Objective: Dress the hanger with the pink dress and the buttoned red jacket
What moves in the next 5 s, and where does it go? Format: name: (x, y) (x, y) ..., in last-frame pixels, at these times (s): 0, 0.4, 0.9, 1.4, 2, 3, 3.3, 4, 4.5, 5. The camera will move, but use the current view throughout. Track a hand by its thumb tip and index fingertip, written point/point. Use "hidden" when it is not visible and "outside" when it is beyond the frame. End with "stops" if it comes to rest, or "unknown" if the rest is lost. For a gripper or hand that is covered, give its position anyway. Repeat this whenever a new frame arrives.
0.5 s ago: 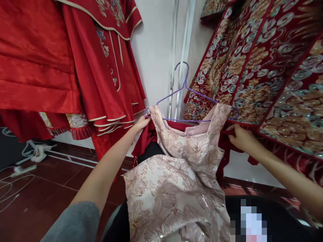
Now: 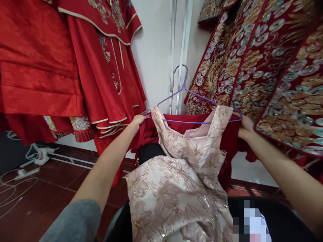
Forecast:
red velvet buttoned jacket: (187, 122) (189, 116) (189, 117) (194, 133) (191, 136) (189, 137) (189, 138) (188, 137) stops

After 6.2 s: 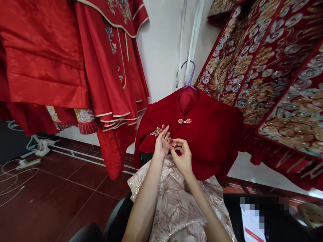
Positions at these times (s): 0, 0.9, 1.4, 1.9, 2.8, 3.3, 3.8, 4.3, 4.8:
left hand: (165, 130)/(168, 126) (160, 127)/(163, 126) (160, 129)/(160, 125) (163, 131)/(162, 127) (164, 131)/(163, 129) (159, 134)/(159, 129) (152, 146)/(156, 143) (162, 154)/(164, 150) (164, 152)/(164, 150)
right hand: (173, 148)/(174, 141) (170, 136)/(172, 132) (169, 132)/(171, 129) (169, 130)/(168, 127) (170, 129)/(168, 127) (184, 152)/(182, 147) (176, 155)/(176, 152) (171, 151)/(171, 149) (168, 150)/(168, 148)

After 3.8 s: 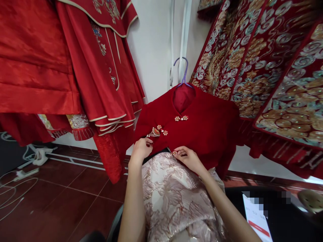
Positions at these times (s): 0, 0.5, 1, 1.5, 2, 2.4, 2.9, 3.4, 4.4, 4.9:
left hand: (151, 148)/(154, 144) (161, 154)/(163, 151) (162, 153)/(163, 150) (160, 154)/(162, 151) (159, 155)/(161, 152) (160, 155)/(162, 151) (162, 149)/(163, 148) (161, 154)/(164, 151) (164, 141)/(164, 138) (162, 131)/(164, 130)
right hand: (175, 154)/(175, 152) (169, 151)/(170, 149) (167, 150)/(166, 148) (166, 151)/(165, 150) (165, 152)/(164, 150) (167, 151)/(166, 149) (184, 140)/(183, 138) (181, 142)/(179, 141) (175, 158)/(177, 157) (184, 163)/(185, 162)

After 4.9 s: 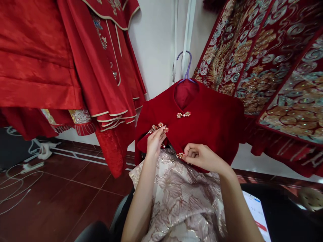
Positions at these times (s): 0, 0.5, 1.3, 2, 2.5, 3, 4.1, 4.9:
left hand: (163, 128)/(165, 127) (168, 125)/(171, 125) (189, 118)/(187, 117) (188, 115)/(185, 112) (187, 114)/(187, 112) (189, 114)/(189, 113) (186, 114)/(185, 111) (186, 113)/(186, 114)
right hand: (184, 159)/(186, 159) (187, 162)/(189, 162) (204, 163)/(203, 158) (208, 163)/(206, 158) (208, 164)/(206, 159) (196, 172)/(191, 165) (201, 109)/(195, 101) (208, 111)/(199, 103)

